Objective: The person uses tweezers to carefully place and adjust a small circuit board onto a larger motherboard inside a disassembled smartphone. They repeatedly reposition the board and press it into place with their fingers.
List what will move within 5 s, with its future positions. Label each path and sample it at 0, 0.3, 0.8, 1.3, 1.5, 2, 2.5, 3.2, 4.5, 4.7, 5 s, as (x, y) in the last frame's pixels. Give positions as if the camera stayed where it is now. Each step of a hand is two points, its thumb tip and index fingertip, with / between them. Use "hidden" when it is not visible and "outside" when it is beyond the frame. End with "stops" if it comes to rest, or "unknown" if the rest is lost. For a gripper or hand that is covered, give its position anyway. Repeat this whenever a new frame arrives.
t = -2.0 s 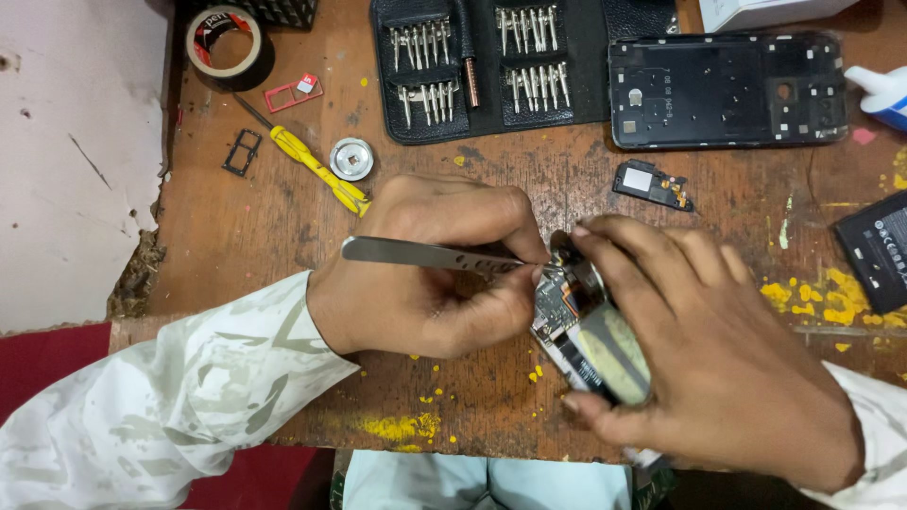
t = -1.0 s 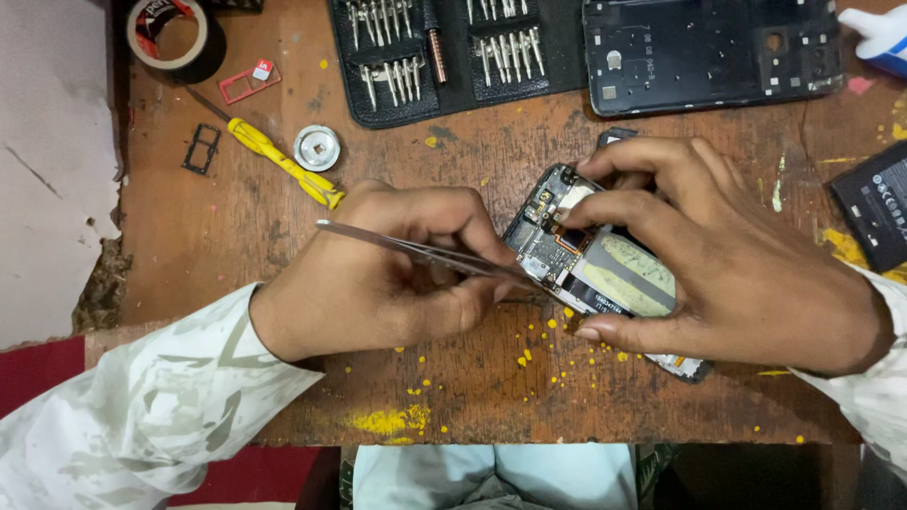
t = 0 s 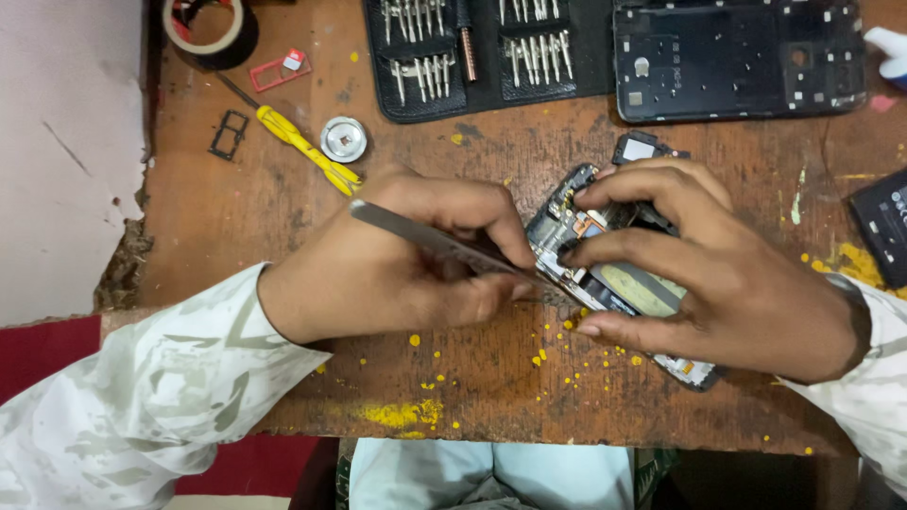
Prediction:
metal tweezers: (456, 249) (450, 234) (449, 237) (450, 230) (450, 228) (452, 229) (455, 224) (455, 221) (460, 204) (460, 200) (457, 215)
left hand: (500, 294)/(514, 275) (487, 280)/(509, 260) (492, 283)/(507, 263) (509, 275)/(513, 260) (511, 274)/(515, 258) (507, 266)/(513, 252) (515, 264)/(511, 250) (515, 264)/(507, 244) (521, 243)/(516, 236) (523, 247)/(519, 236) (529, 258)/(512, 240)

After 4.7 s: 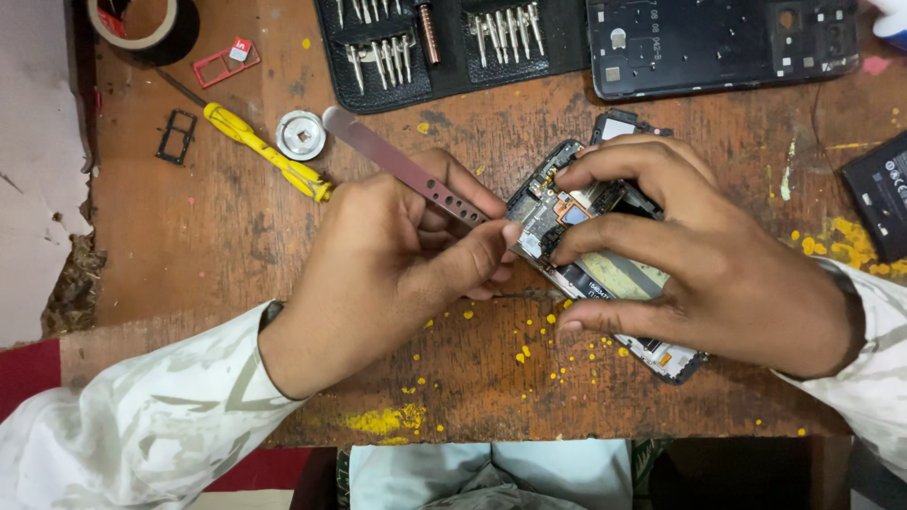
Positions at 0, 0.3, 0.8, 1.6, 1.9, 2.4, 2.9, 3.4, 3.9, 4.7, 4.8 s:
metal tweezers: (432, 190) (428, 206) (454, 294) (494, 355) (514, 346) (517, 346) (528, 357) (530, 356) (527, 359) stops
opened smartphone with exposed motherboard: (616, 264) (617, 274) (635, 301) (576, 342) (573, 347) stops
left hand: (501, 237)/(497, 224) (506, 249)/(488, 230) (517, 265)/(488, 253) (541, 333)/(547, 305) (553, 334)/(567, 302) (552, 339)/(564, 311) (544, 361)/(573, 316) (548, 360)/(578, 313) (542, 363)/(577, 317) (540, 368)/(566, 328) (549, 365)/(569, 327)
right hand: (576, 338)/(568, 262) (577, 339)/(571, 248) (621, 326)/(623, 209) (627, 332)/(680, 240) (618, 329)/(655, 236) stops

